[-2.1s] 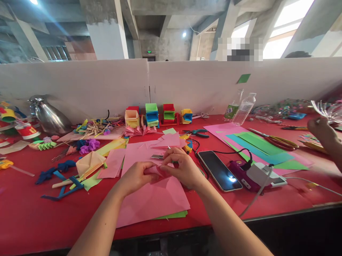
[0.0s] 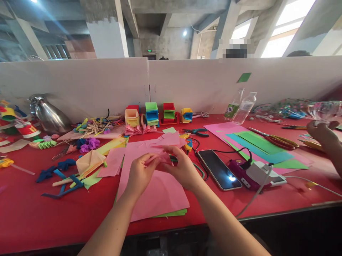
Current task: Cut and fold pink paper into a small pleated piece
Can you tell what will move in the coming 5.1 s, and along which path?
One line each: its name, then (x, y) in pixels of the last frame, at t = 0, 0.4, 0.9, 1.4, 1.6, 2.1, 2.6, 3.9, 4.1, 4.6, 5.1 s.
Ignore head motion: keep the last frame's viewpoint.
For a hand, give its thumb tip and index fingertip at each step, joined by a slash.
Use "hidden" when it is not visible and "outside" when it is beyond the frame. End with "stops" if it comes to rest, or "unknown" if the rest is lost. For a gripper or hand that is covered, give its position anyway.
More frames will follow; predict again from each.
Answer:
small folded pink paper: (159, 158) (159, 156) (160, 157) (158, 159) (159, 158) (160, 160) (160, 161) (162, 162) (161, 162) (164, 167) (158, 169)
left hand: (159, 157)/(160, 159) (155, 150)/(155, 152) (163, 161)/(163, 160) (161, 159)/(160, 160) (161, 158)/(158, 162) (162, 161)/(158, 164) (159, 158)/(157, 162) (153, 154)/(154, 153) (151, 152)/(151, 154) (158, 161)/(156, 165) (155, 166)/(156, 163)
right hand: (160, 164)/(162, 149) (164, 159)/(162, 148) (164, 159)/(165, 156) (165, 156)/(163, 154) (165, 155)/(164, 155) (166, 156)/(165, 160) (165, 159)/(161, 157) (167, 155)/(171, 159) (167, 154)/(171, 159) (166, 160)/(172, 164) (164, 165)/(162, 164)

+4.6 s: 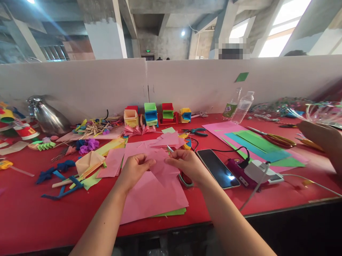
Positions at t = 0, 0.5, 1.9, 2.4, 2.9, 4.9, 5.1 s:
small folded pink paper: (162, 167) (157, 169) (160, 163) (159, 162) (157, 161) (157, 161) (155, 150)
right hand: (165, 160)/(170, 164) (162, 165)/(160, 164) (164, 155)/(164, 158) (162, 156)/(162, 154) (164, 154)/(167, 160) (172, 146)/(166, 150) (172, 147)/(171, 138)

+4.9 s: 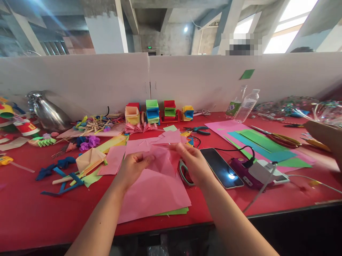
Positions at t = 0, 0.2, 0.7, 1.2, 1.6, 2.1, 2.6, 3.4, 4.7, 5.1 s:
small folded pink paper: (160, 159) (158, 148) (161, 148) (159, 147) (156, 151) (160, 156) (158, 157) (152, 153) (168, 157) (169, 157)
left hand: (155, 156)/(153, 161) (149, 149)/(150, 149) (160, 153)/(160, 150) (159, 151)/(160, 149) (159, 151)/(155, 147) (153, 149)/(153, 151) (157, 151)/(158, 152) (157, 150)/(154, 148) (165, 156)/(166, 160) (165, 156)/(164, 161)
right hand: (176, 144)/(169, 148) (176, 145)/(174, 136) (164, 154)/(164, 142) (164, 154)/(167, 137) (161, 155)/(155, 152) (167, 150)/(168, 158) (164, 153)/(166, 162) (161, 159)/(163, 165) (168, 152)/(166, 152) (166, 154)/(166, 154)

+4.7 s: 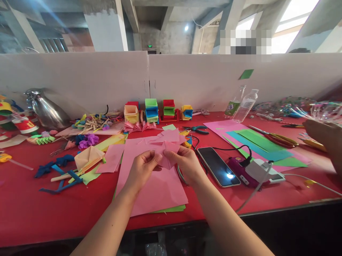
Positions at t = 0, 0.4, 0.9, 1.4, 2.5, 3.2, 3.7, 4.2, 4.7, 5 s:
small folded pink paper: (166, 156) (167, 155) (173, 150) (169, 154) (151, 154) (150, 155) (157, 158) (158, 163) (151, 157) (150, 157)
left hand: (163, 154)/(164, 158) (163, 155)/(162, 159) (158, 152)/(159, 157) (161, 157)/(160, 159) (153, 148)/(153, 149) (152, 148)/(151, 148) (159, 155)/(157, 160) (159, 154)/(158, 158) (154, 151)/(153, 151) (151, 148)/(150, 148)
right hand: (166, 151)/(164, 151) (164, 152)/(164, 152) (170, 149)/(168, 147) (166, 153)/(164, 151) (157, 159)/(163, 164) (160, 159)/(163, 164) (162, 153)/(165, 157) (161, 154)/(162, 157) (156, 161)/(163, 167) (159, 160)/(161, 165)

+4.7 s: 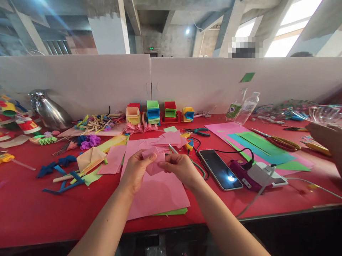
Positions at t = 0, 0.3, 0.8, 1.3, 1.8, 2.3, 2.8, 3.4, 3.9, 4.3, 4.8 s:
small folded pink paper: (154, 159) (152, 159) (154, 158) (155, 158) (160, 150) (166, 157) (170, 157) (170, 155) (165, 159) (163, 160) (157, 159)
left hand: (157, 153)/(155, 153) (154, 150)/(153, 150) (150, 148)/(151, 151) (149, 148)/(150, 148) (160, 154)/(161, 154) (167, 160)/(168, 161) (166, 163)/(166, 168) (161, 160)/(162, 157) (160, 156)/(159, 159) (162, 157)/(160, 158) (154, 152)/(152, 155)
right hand: (158, 163)/(165, 169) (161, 162)/(163, 167) (165, 156)/(169, 165) (166, 158)/(167, 163) (168, 151)/(168, 158) (168, 153)/(169, 155) (171, 151)/(172, 151) (171, 150)/(171, 149) (161, 160)/(162, 154) (164, 158)/(161, 156) (161, 160)/(168, 167)

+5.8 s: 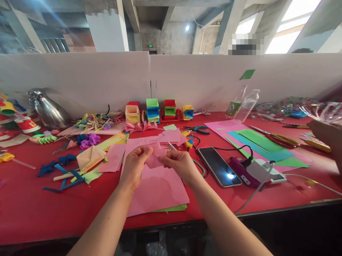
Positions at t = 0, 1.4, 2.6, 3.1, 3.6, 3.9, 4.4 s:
small folded pink paper: (155, 155) (154, 156) (153, 170) (152, 170) (152, 171) stops
left hand: (152, 147)/(153, 149) (153, 149)/(151, 150) (149, 185)/(151, 178) (150, 181)/(149, 177) (149, 178)/(150, 178) (148, 177)/(150, 181) (148, 174)/(148, 179)
right hand: (159, 157)/(164, 164) (161, 157)/(165, 161) (159, 178)/(158, 176) (159, 172)/(156, 176) (157, 176)/(155, 178) (157, 174)/(155, 177) (158, 172)/(157, 176)

